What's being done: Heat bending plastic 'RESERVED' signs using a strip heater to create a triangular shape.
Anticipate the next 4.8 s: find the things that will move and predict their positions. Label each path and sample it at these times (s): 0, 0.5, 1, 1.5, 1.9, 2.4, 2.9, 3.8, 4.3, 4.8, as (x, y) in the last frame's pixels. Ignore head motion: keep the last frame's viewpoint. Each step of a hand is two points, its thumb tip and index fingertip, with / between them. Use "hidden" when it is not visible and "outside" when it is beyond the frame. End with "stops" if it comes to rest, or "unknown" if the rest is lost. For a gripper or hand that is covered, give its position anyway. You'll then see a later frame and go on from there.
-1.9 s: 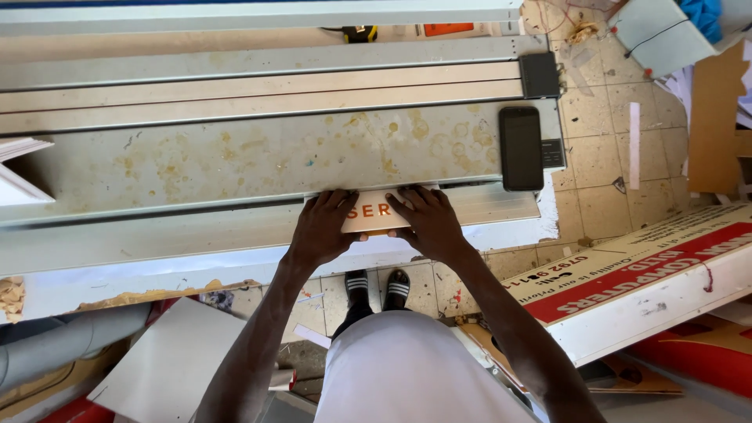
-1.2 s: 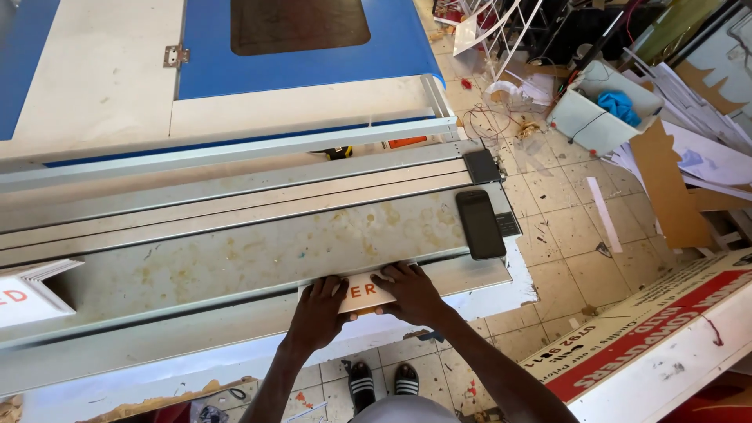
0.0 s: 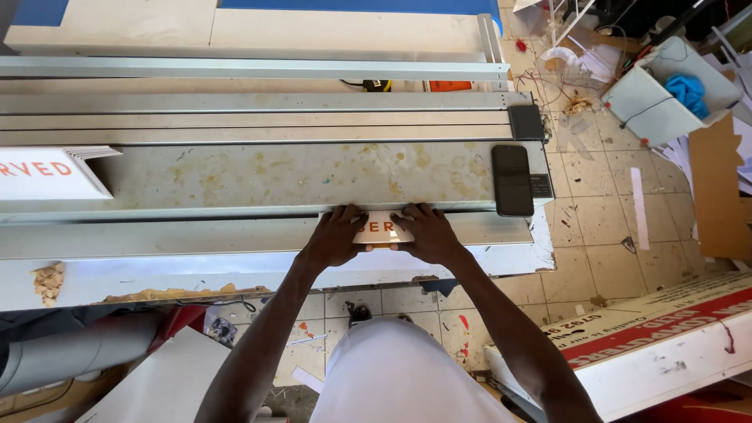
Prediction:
white folded RESERVED sign: (380, 228) (377, 224) (373, 198) (334, 173) (327, 172) (306, 167) (306, 167) (306, 167) hidden hidden
stack of white folded RESERVED signs: (45, 173) (45, 173) (45, 173) (45, 173) (45, 173) (45, 173) (45, 173) (109, 124) (301, 158) (308, 159)
left hand: (372, 248)/(367, 218) (325, 209)/(316, 200) (324, 214)/(314, 184) (261, 153)/(247, 150) (255, 150)/(267, 177) (212, 169)/(209, 159) (3, 177)/(9, 169) (4, 145)/(17, 121) (252, 172)/(232, 155) (233, 157)/(241, 135)
right hand: (390, 248)/(393, 221) (416, 234)/(400, 215) (401, 217)/(438, 146) (380, 181)/(401, 143) (374, 180)/(385, 146) (365, 165)/(386, 132) (102, 168)/(123, 149) (235, 148)/(243, 132) (366, 164)/(385, 147) (348, 191)/(376, 158)

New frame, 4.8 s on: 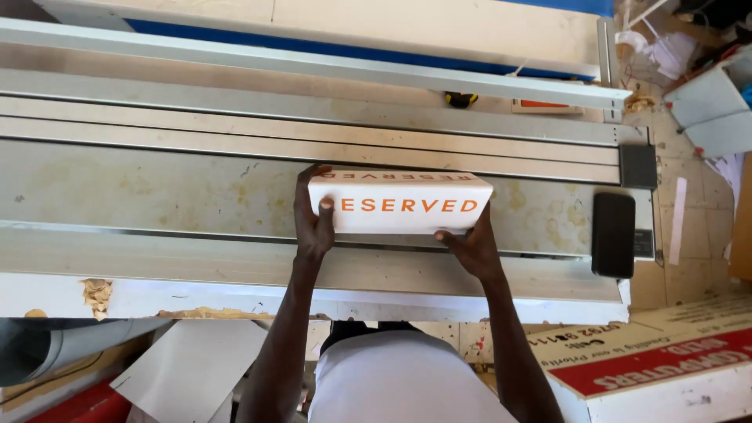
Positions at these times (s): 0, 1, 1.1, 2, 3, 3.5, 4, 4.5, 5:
left hand: (322, 201)/(324, 162) (325, 192)/(324, 178) (318, 181)/(315, 171) (330, 175)/(310, 178) (321, 172)/(339, 191) (302, 187)/(322, 170) (334, 218)/(297, 210) (397, 213)/(358, 217) (433, 235)/(391, 233)
right hand: (433, 232)/(465, 191) (474, 219)/(468, 194) (471, 211)/(459, 194) (478, 201)/(462, 201) (486, 223)/(488, 169) (523, 225)/(519, 163) (466, 238)/(474, 169) (484, 233)/(470, 193) (451, 215)/(441, 185)

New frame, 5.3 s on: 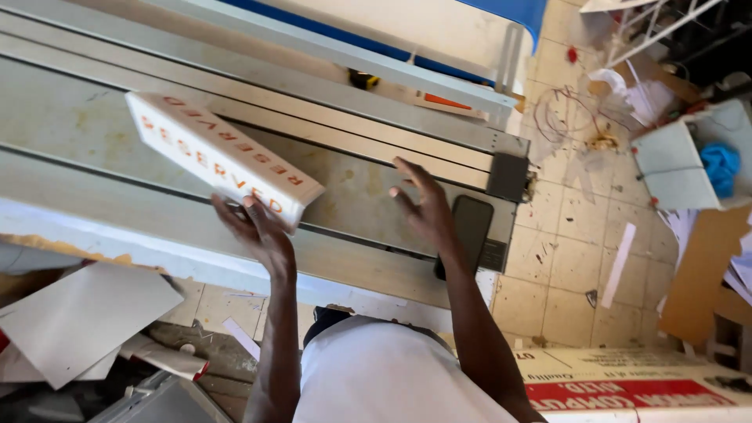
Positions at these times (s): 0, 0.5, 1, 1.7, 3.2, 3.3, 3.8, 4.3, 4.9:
stack of white folded RESERVED signs: (221, 156) (224, 159) (224, 159) (211, 166) (400, 157) (399, 154) (398, 157) (397, 162) (398, 165)
left hand: (249, 202)/(214, 195) (501, 214)/(500, 190) (368, 230)/(355, 212) (232, 190)/(217, 202) (385, 191)/(364, 156) (393, 201)/(372, 161) (385, 241)/(380, 187) (386, 248)/(377, 193) (369, 226)/(366, 189)
right hand: (392, 190)/(395, 158) (536, 179)/(513, 181) (417, 172)/(405, 154) (233, 169)/(229, 165) (432, 200)/(436, 173) (426, 201)/(429, 170) (424, 220)/(428, 178) (422, 220)/(427, 184) (429, 220)/(427, 187)

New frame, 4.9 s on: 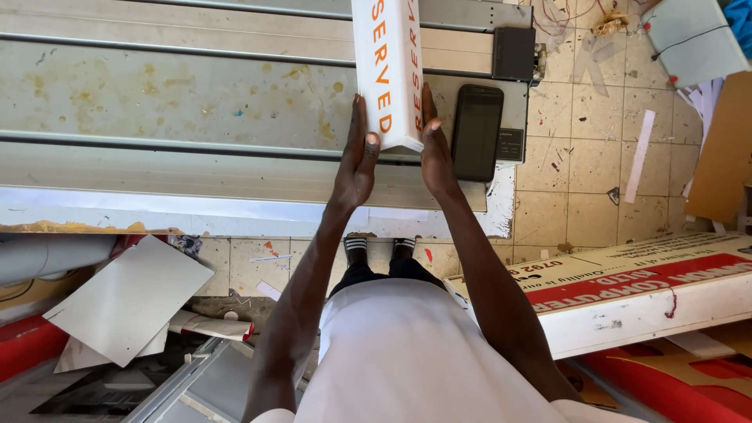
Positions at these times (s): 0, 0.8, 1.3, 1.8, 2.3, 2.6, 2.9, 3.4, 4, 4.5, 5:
stack of white folded RESERVED signs: (390, 59) (387, 57) (388, 48) (392, 42) (390, 41) (390, 36) (384, 41) (377, 22) (382, 22) (388, 43) (391, 55)
left hand: (373, 134)/(361, 97) (374, 147)/(364, 110) (359, 143)/(344, 96) (362, 107)/(355, 66) (376, 61)/(358, 28) (361, 31)/(340, 8) (370, 16)/outside outside outside outside outside
right hand: (435, 114)/(426, 83) (386, 157)/(424, 95) (405, 152)/(436, 93) (446, 112)/(428, 70) (421, 58)/(421, 28) (431, 11)/outside outside outside outside (392, 154)/(413, 87) (391, 144)/(414, 96)

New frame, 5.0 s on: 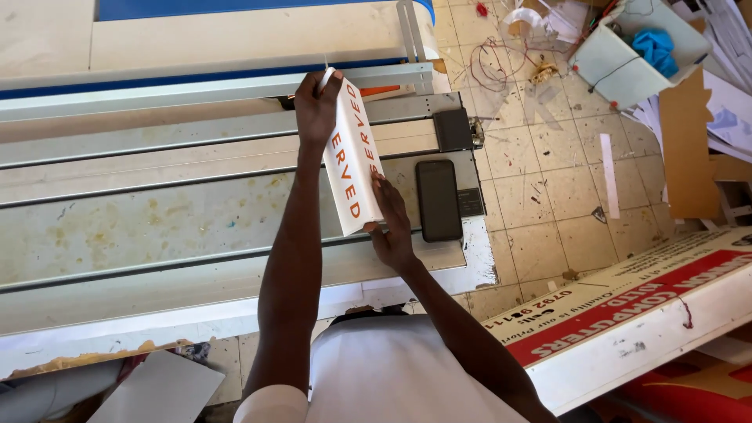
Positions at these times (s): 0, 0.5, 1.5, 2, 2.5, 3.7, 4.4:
stack of white folded RESERVED signs: (353, 155) (355, 161) (286, 199) (276, 198) (279, 203) (155, 187) (255, 190)
left hand: (338, 72)/(333, 89) (321, 77)/(327, 77) (209, 203)/(212, 199) (172, 202)/(188, 182) (196, 212)/(216, 201) (123, 254)/(132, 215) (213, 216)/(206, 181)
right hand: (367, 225)/(378, 183) (381, 238)/(397, 184) (376, 150)/(350, 146) (375, 158)/(342, 143) (384, 167)/(352, 148) (146, 254)/(175, 248) (338, 185)/(362, 156)

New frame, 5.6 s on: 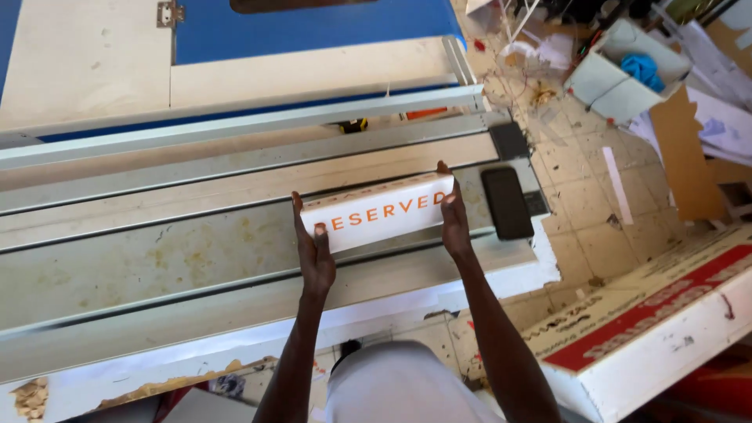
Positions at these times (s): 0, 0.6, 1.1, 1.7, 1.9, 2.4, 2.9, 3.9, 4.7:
stack of white folded RESERVED signs: (378, 214) (374, 213) (374, 216) (378, 213) (373, 217) (373, 218) (373, 213) (381, 217) (379, 195)
left hand: (317, 224)/(293, 197) (310, 215)/(315, 199) (305, 219)/(314, 208) (297, 220)/(315, 203) (295, 221)/(315, 204) (295, 240)/(287, 209) (299, 229)/(295, 201) (309, 227)/(287, 199) (301, 208)/(318, 205)
right hand: (450, 197)/(443, 164) (402, 209)/(417, 177) (387, 217)/(395, 187) (312, 241)/(316, 208) (340, 222)/(336, 199) (415, 233)/(435, 202) (322, 271)/(316, 244) (449, 197)/(465, 168) (461, 180)/(442, 169)

